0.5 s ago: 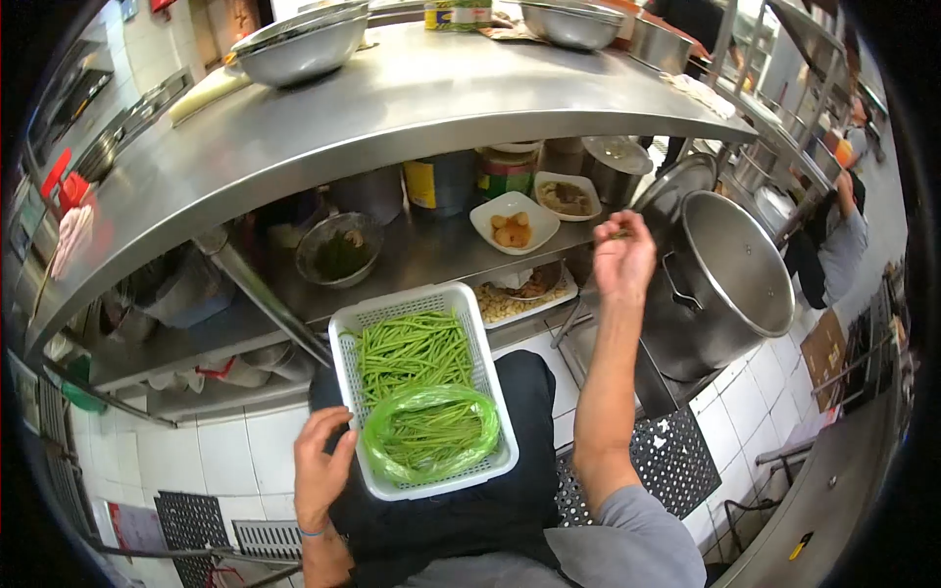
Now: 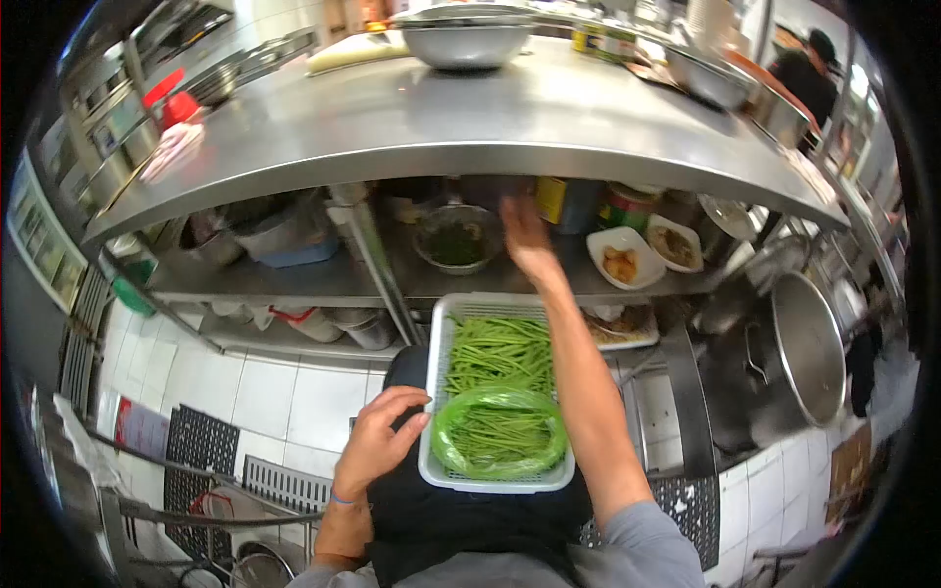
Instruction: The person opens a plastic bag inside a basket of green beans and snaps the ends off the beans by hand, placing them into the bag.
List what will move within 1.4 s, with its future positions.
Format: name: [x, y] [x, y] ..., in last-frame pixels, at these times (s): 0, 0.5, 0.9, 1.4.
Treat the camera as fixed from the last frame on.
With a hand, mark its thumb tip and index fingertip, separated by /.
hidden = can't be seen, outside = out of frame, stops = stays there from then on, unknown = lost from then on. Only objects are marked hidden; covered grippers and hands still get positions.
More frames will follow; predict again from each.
left hand: [427, 418]/[425, 403] [460, 423]/[447, 395] [473, 412]/[464, 408] [452, 403]/[460, 396]
right hand: [513, 205]/[523, 199] [521, 437]/[502, 425] [492, 466]/[480, 456] [464, 459]/[471, 437]

